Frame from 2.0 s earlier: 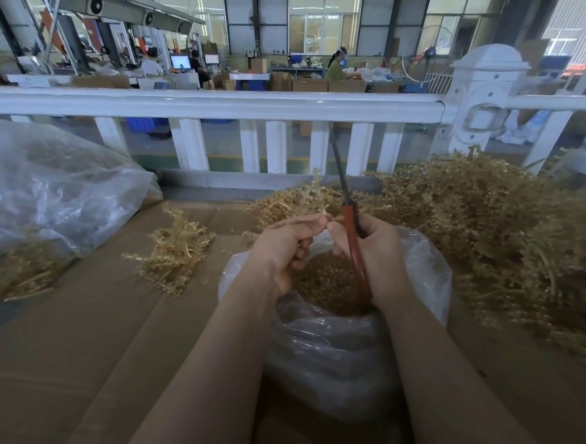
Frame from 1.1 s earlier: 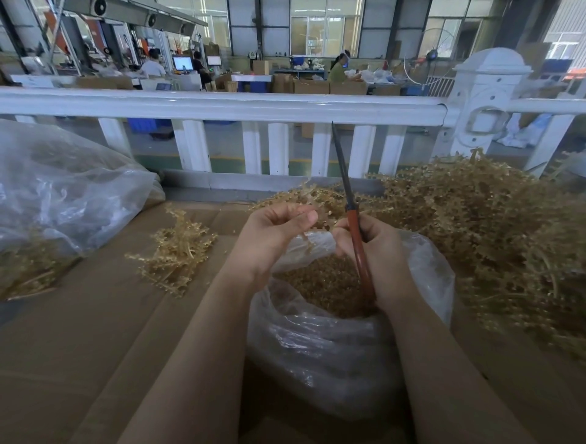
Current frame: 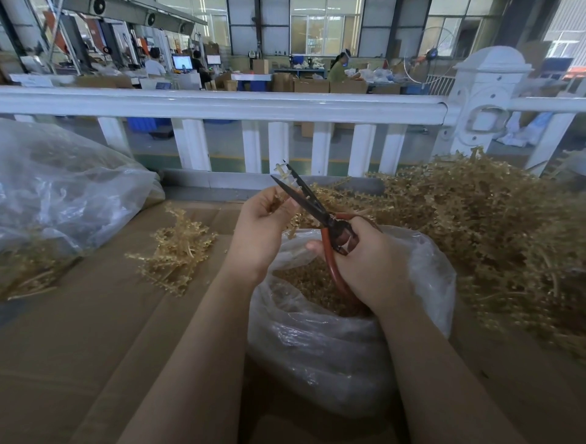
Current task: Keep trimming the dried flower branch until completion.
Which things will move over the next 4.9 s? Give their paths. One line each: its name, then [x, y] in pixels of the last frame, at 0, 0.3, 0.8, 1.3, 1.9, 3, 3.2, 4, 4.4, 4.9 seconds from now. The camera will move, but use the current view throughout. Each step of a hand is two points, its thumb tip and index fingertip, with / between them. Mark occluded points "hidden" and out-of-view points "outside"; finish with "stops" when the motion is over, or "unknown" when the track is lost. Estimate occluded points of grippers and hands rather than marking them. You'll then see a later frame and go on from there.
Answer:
red-handled scissors: [331, 222] [330, 222] [330, 222] [331, 221] [331, 221] [331, 221] [332, 221] [330, 223] [330, 221] [340, 213]
golden dried flower branch: [290, 199] [290, 196] [293, 207] [300, 215] stops
right hand: [310, 241]/[334, 240] [310, 242]/[335, 247] [308, 242]/[336, 241] [310, 241]/[339, 236] [310, 241]/[337, 243] [311, 243]/[333, 244] [309, 240]/[333, 241] [308, 244]/[334, 248] [309, 243]/[332, 245] [316, 228]/[330, 240]

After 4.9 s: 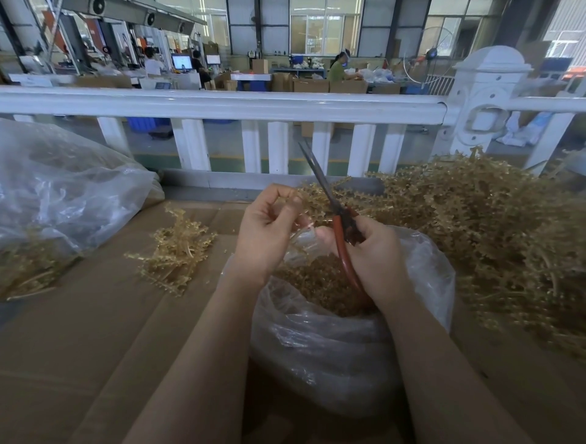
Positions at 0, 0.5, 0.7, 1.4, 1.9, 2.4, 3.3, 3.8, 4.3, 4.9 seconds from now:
red-handled scissors: [340, 212] [359, 206] [377, 200] [375, 200] [350, 207] [347, 210] [330, 220] [327, 226] stops
golden dried flower branch: [303, 213] [314, 213] [328, 220] [325, 217] [316, 207] [318, 210] [277, 198] [267, 192] [265, 193] [268, 200]
left hand: [298, 199]/[304, 204] [310, 202]/[293, 192] [327, 236]/[309, 220] [327, 236]/[303, 216] [315, 223]/[297, 199] [327, 229]/[309, 212] [298, 215]/[292, 209] [286, 212]/[281, 195] [283, 212]/[276, 196] [287, 221]/[291, 215]
right hand: [316, 228]/[330, 240] [330, 226]/[332, 231] [347, 218]/[346, 224] [343, 214]/[345, 220] [327, 220]/[332, 230] [329, 226]/[330, 229] [308, 238]/[325, 237] [310, 243]/[337, 244] [311, 242]/[326, 239] [308, 245]/[334, 241]

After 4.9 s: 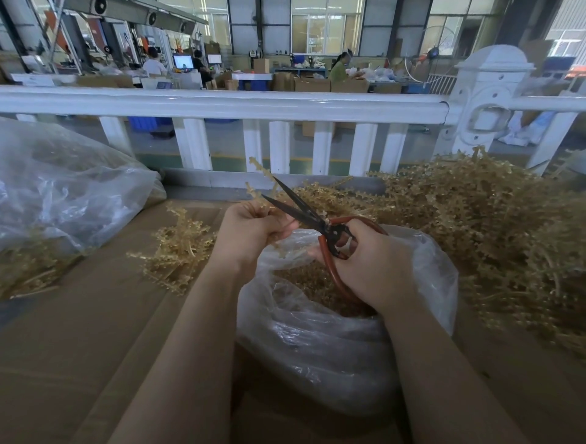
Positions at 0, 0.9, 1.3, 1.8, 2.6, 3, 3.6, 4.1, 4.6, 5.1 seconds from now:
red-handled scissors: [327, 229] [328, 228] [328, 227] [328, 234] [331, 226] [331, 226] [331, 224] [330, 223] [333, 219] [333, 219]
golden dried flower branch: [269, 199] [271, 197] [269, 196] [272, 208] [286, 193] [289, 200] [288, 206] [296, 211] [296, 207] [295, 199]
left hand: [289, 220]/[293, 214] [287, 214]/[295, 210] [283, 209]/[290, 214] [287, 221]/[299, 222] [294, 205]/[295, 207] [286, 208]/[297, 212] [292, 204]/[294, 224] [292, 208]/[298, 211] [299, 203]/[301, 203] [299, 200]/[299, 201]
right hand: [310, 244]/[335, 240] [313, 243]/[330, 242] [311, 246]/[330, 243] [310, 253]/[328, 241] [314, 244]/[332, 241] [314, 243]/[338, 241] [313, 244]/[343, 244] stops

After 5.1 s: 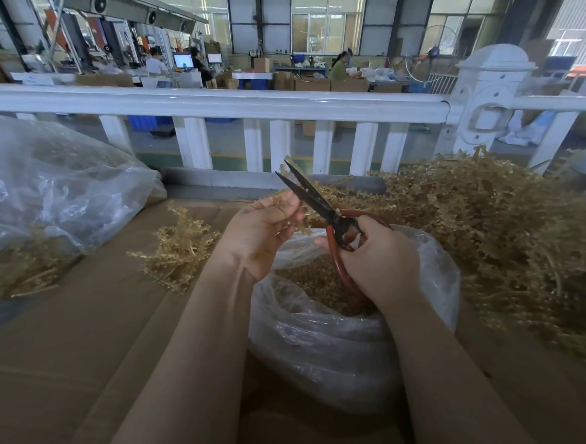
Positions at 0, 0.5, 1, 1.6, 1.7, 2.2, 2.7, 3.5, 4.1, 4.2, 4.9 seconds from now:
golden dried flower branch: [297, 200] [293, 200] [295, 206] [288, 198] [289, 200] [296, 209] [297, 213] stops
left hand: [300, 200]/[300, 202] [294, 208]/[297, 198] [297, 202]/[296, 200] [290, 203]/[294, 198] [291, 207]/[295, 200] [304, 208]/[301, 202] [299, 215]/[302, 208] [301, 218]/[295, 217] [303, 217]/[302, 213] [301, 215]/[301, 209] [294, 210]/[304, 212]
right hand: [317, 235]/[347, 243] [316, 240]/[340, 249] [315, 242]/[332, 239] [316, 238]/[346, 247] [315, 238]/[345, 246] [315, 238]/[347, 247] [316, 241]/[344, 247] [313, 246]/[338, 245] [317, 241]/[345, 246] [316, 242]/[343, 245] [318, 239]/[345, 241]

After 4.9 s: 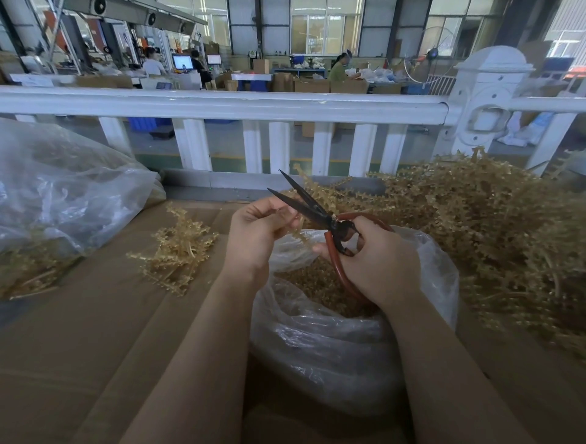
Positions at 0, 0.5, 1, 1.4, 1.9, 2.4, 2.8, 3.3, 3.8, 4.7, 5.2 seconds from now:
red-handled scissors: [332, 223] [332, 224] [335, 225] [335, 224] [335, 225] [335, 224] [335, 223] [335, 222] [345, 213] [382, 200] [371, 202]
golden dried flower branch: [300, 216] [299, 215] [302, 215] [301, 215] [302, 215] [305, 218] [305, 218] [304, 217] [312, 215] [337, 211] [325, 207]
left hand: [293, 211]/[302, 213] [298, 209]/[305, 206] [299, 207]/[301, 212] [295, 206]/[302, 202] [291, 206]/[300, 206] [295, 206]/[307, 209] [293, 207]/[305, 211] [294, 205]/[305, 210] [292, 208]/[302, 205] [329, 228]/[330, 229] [318, 208]/[314, 205]
right hand: [316, 240]/[344, 242] [315, 241]/[344, 247] [318, 242]/[346, 248] [317, 242]/[342, 242] [317, 241]/[343, 245] [319, 239]/[346, 243] [318, 241]/[346, 241] [318, 239]/[345, 242] [321, 229]/[335, 242] [356, 213]/[363, 234] [342, 213]/[343, 228]

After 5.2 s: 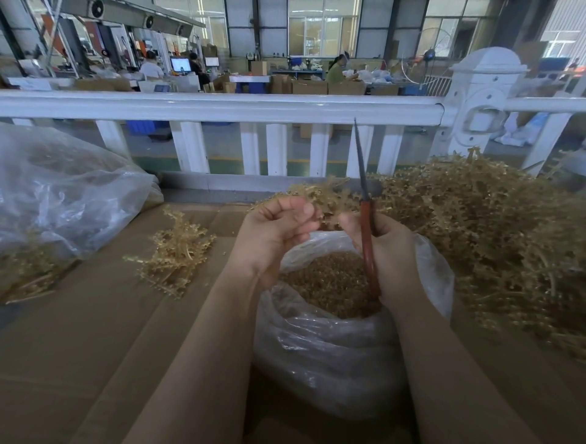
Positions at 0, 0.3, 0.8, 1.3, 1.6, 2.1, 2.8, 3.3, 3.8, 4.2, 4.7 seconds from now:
red-handled scissors: [366, 203] [340, 214] [326, 225] [327, 225] [327, 225] [328, 224] [329, 224] [329, 224] [330, 223] [331, 223] [334, 217]
golden dried flower branch: [320, 209] [283, 188] [270, 186] [272, 186] [270, 183] [277, 190] [286, 200] [286, 200] [291, 203] [291, 204] [305, 208]
left hand: [314, 210]/[310, 207] [292, 201]/[286, 192] [287, 206]/[286, 194] [287, 202]/[285, 196] [284, 202]/[285, 192] [292, 210]/[285, 196] [297, 213]/[298, 201] [297, 213]/[298, 202] [300, 219]/[299, 213] [300, 220]/[299, 212] [312, 224]/[308, 216]
right hand: [338, 215]/[339, 230] [318, 235]/[331, 232] [305, 248]/[327, 238] [307, 245]/[336, 250] [306, 247]/[336, 253] [311, 243]/[340, 247] [310, 244]/[343, 250] [311, 245]/[334, 245] [312, 243]/[339, 246] [312, 242]/[347, 251] [316, 231]/[331, 243]

